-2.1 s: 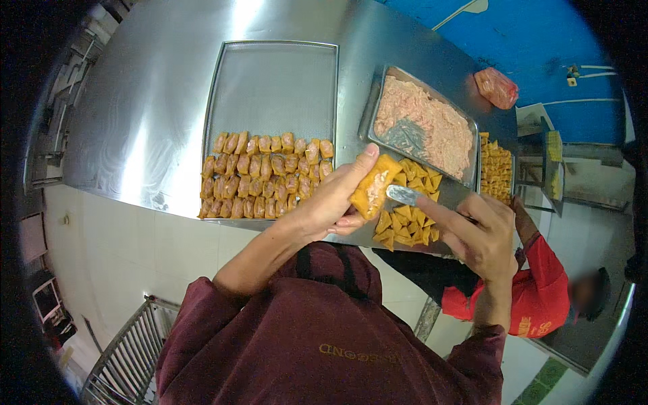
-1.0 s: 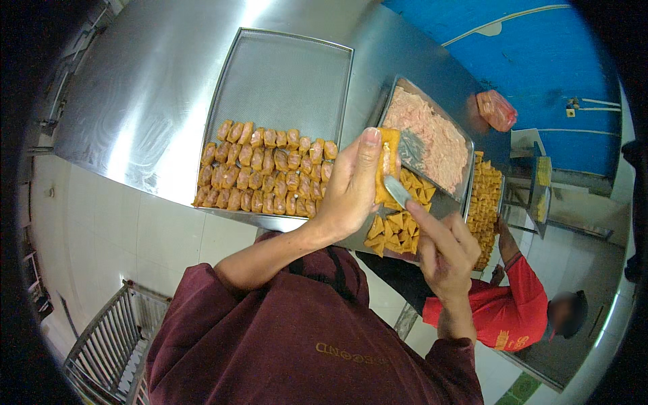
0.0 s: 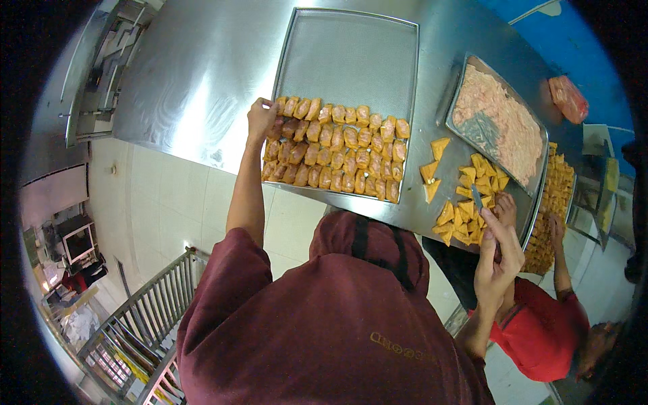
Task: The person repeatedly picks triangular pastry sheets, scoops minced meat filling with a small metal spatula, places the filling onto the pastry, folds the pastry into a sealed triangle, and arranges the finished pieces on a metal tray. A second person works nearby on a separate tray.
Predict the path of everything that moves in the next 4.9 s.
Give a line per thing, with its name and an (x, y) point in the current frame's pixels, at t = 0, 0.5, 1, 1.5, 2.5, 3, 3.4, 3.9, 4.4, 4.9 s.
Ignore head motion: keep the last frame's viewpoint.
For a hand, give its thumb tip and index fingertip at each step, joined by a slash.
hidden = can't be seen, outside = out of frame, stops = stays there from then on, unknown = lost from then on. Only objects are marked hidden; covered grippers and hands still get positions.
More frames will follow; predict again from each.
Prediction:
small metal spatula: (478, 201) (483, 192) (448, 152) (449, 151) (491, 118) (481, 124) (486, 119) (470, 141) (478, 139) (473, 162)
yellow triangular pastry piece: (272, 106) (286, 108) (274, 110) stops
yellow triangular pastry piece: (439, 148) (439, 148) (439, 148) (442, 148) (442, 145) (441, 142) (444, 142) (447, 139) (441, 137) (467, 147)
left hand: (277, 104)/(272, 106) (292, 108)/(292, 100) (413, 132)/(417, 119) (440, 154)/(440, 150) (447, 145)/(440, 130) (445, 141)/(439, 129) (449, 143)/(442, 128) (450, 139)/(447, 128) (444, 142)/(446, 135) (458, 122)/(478, 134)
right hand: (490, 228)/(487, 211) (494, 218)/(492, 203) (439, 160)/(444, 162) (436, 164)/(445, 161) (500, 127)/(497, 120) (489, 127)/(483, 122) (491, 123)/(486, 118) (474, 140)/(468, 139) (488, 146)/(480, 142) (487, 189)/(481, 165)

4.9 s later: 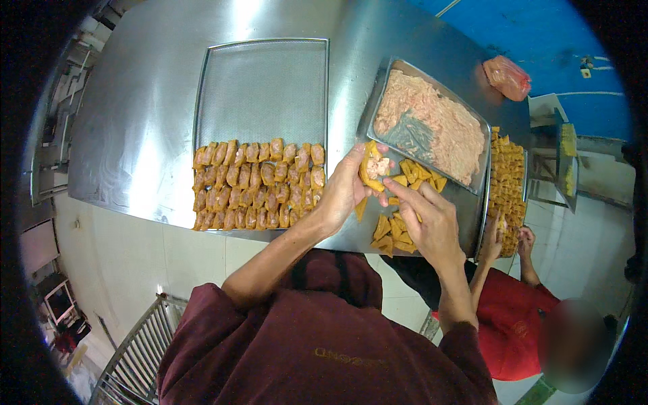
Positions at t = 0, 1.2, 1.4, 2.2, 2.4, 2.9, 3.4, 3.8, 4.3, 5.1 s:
small metal spatula: (385, 179) (377, 236) (379, 231) (367, 216) (363, 223) (376, 228) (405, 210) (411, 219) (419, 213) hidden
yellow triangular pastry piece: (374, 167) (336, 231) (337, 231) (330, 195) (325, 192) (357, 209) (355, 210) (296, 122) (310, 133) (312, 134)
left hand: (358, 144)/(387, 149) (341, 180)/(355, 241) (339, 175)/(360, 237) (299, 158)/(349, 178) (293, 156)/(347, 175) (344, 156)/(374, 203) (359, 163)/(371, 197) (301, 123)/(299, 121) (313, 130)/(303, 131) (314, 139)/(303, 129)
right hand: (407, 204)/(392, 182) (404, 277)/(382, 245) (404, 271)/(389, 235) (401, 254)/(373, 229) (388, 255)/(367, 231) (403, 259)/(381, 241) (427, 243)/(413, 221) (424, 248)/(422, 226) (426, 237)/(427, 221) (353, 208)/(364, 208)

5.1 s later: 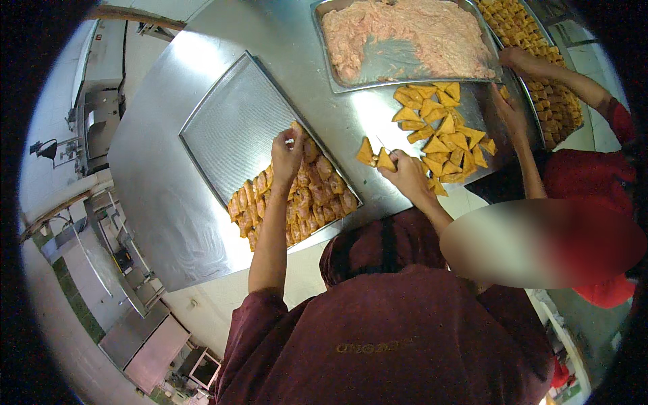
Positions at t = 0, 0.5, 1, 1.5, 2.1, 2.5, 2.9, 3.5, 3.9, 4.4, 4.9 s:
small metal spatula: hidden hidden (395, 136) (380, 131) (385, 80) (364, 66) (368, 79) (372, 77) (382, 82) (354, 92) (338, 169)
yellow triangular pastry piece: (364, 152) (364, 152) (367, 149) (374, 140) (344, 136) (351, 113) (358, 108) (354, 106) (354, 104) (336, 107) (308, 161)
left hand: (303, 135)/(291, 131) (314, 143)/(293, 132) (369, 150)/(357, 141) (374, 148)/(374, 135) (344, 140)/(344, 128) (353, 116)/(354, 107) (359, 109)/(361, 103) (356, 108)/(357, 99) (356, 105)/(358, 97) (342, 112)/(342, 105) (283, 144)/(333, 133)
right hand: (381, 169)/(393, 161) (389, 160)/(401, 156) (392, 153)/(402, 147) (381, 151)/(387, 148) (399, 92)/(393, 86) (374, 65)/(368, 63) (373, 72)/(370, 74) (379, 74)/(374, 74) (386, 77)/(383, 78) (383, 98)/(372, 94) (390, 175)/(344, 168)

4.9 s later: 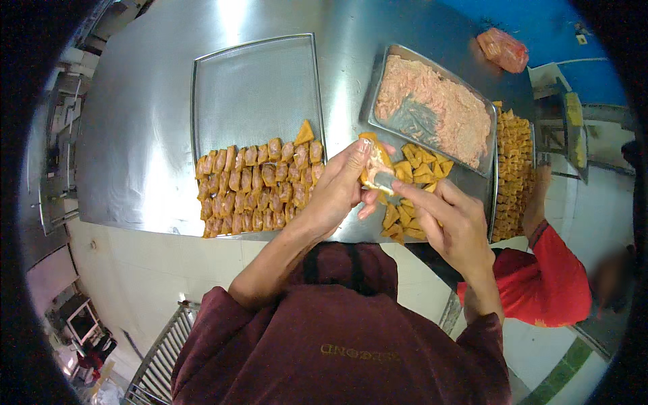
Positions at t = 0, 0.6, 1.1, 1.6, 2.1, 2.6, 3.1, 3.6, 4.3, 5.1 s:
small metal spatula: (389, 183) (385, 215) (352, 232) (367, 223) (354, 212) (352, 222) (366, 210) (391, 193) (331, 125) (313, 124)
yellow triangular pastry piece: (376, 164) (333, 217) (324, 243) (312, 235) (298, 196) (306, 173) (282, 129) (292, 127) (300, 130) (295, 130)
left hand: (359, 137)/(392, 154) (321, 161)/(366, 203) (325, 174)/(364, 222) (314, 173)/(352, 217) (277, 166)/(330, 179) (293, 141)/(320, 147) (283, 125)/(279, 124) (296, 143)/(289, 130) (301, 139)/(296, 121) (293, 135)/(286, 121)
right hand: (423, 207)/(403, 185) (420, 255)/(397, 226) (392, 273)/(369, 238) (397, 268)/(379, 231) (396, 249)/(362, 230) (385, 250)/(362, 229) (386, 233)/(379, 217) (406, 217)/(402, 203) (328, 148)/(336, 140) (306, 134)/(317, 130)

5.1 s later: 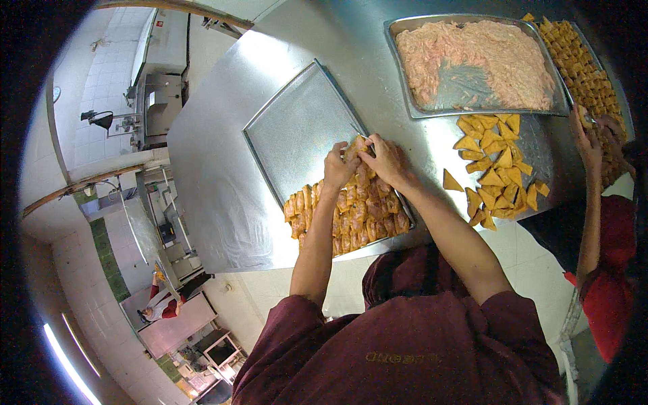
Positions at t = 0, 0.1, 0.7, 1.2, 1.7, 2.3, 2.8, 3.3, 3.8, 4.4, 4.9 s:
small metal spatula: (362, 140) (362, 138) (365, 139) (397, 136) (452, 161) (436, 175) (489, 195) (480, 182) (471, 161) (456, 88) (449, 92)
yellow triangular pastry piece: (451, 181) (451, 181) (451, 181) (451, 181) (449, 179) (423, 184) (439, 181) (450, 162) stops
yellow triangular pastry piece: hidden hidden hidden hidden hidden hidden (484, 203) (476, 198) (460, 172) (431, 148) (433, 128)
left hand: (354, 155)/(344, 145) (352, 155)/(341, 145) (356, 158)/(348, 149) (356, 163)/(348, 150) (355, 161)/(341, 145) (428, 190)/(432, 186) (445, 182)/(439, 173) (470, 209)/(473, 187) (457, 179)/(459, 172) (433, 149)/(424, 135) (435, 126)/(435, 118)
right hand: (360, 152)/(370, 143) (360, 151)/(370, 143) (359, 153)/(369, 143) (391, 151)/(399, 141) (448, 179)/(457, 168) (428, 204)/(441, 195) (480, 197)/(492, 197) (475, 196)/(484, 194) (463, 184)/(469, 181) (471, 96)/(464, 88) (461, 94)/(451, 92)

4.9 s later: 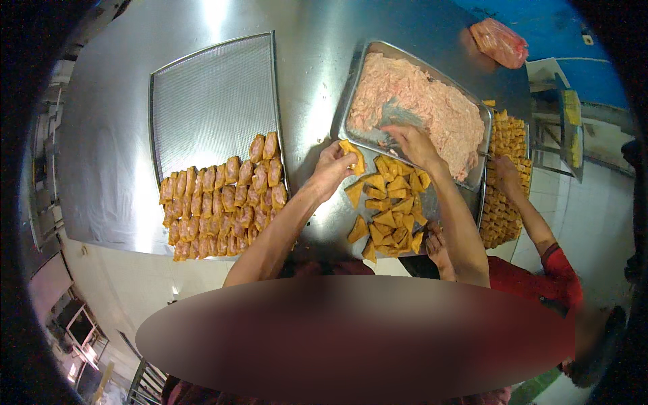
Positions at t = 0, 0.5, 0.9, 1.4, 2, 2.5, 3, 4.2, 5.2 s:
small metal spatula: (383, 129) (388, 111) (394, 133) (387, 135) (355, 214) (316, 270) (303, 299) (302, 288) (317, 285)
yellow triangular pastry piece: (352, 156) (353, 150) (353, 151) (345, 153) (333, 207) (293, 249) (283, 292) (272, 274) (276, 270)
left hand: (357, 156)/(358, 147) (356, 152)/(332, 122) (357, 154)/(336, 123) (351, 155)/(345, 134) (313, 195)/(352, 188) (257, 227)/(322, 242) (251, 251)/(311, 287) (232, 232)/(297, 271) (237, 230)/(305, 260)
right hand: (393, 135)/(384, 129) (397, 117)/(390, 113) (404, 133)/(398, 133) (400, 141)/(390, 141) (385, 242)/(360, 220) (364, 299)/(325, 283) (353, 324)/(309, 313) (351, 317)/(310, 309) (360, 312)/(321, 307)

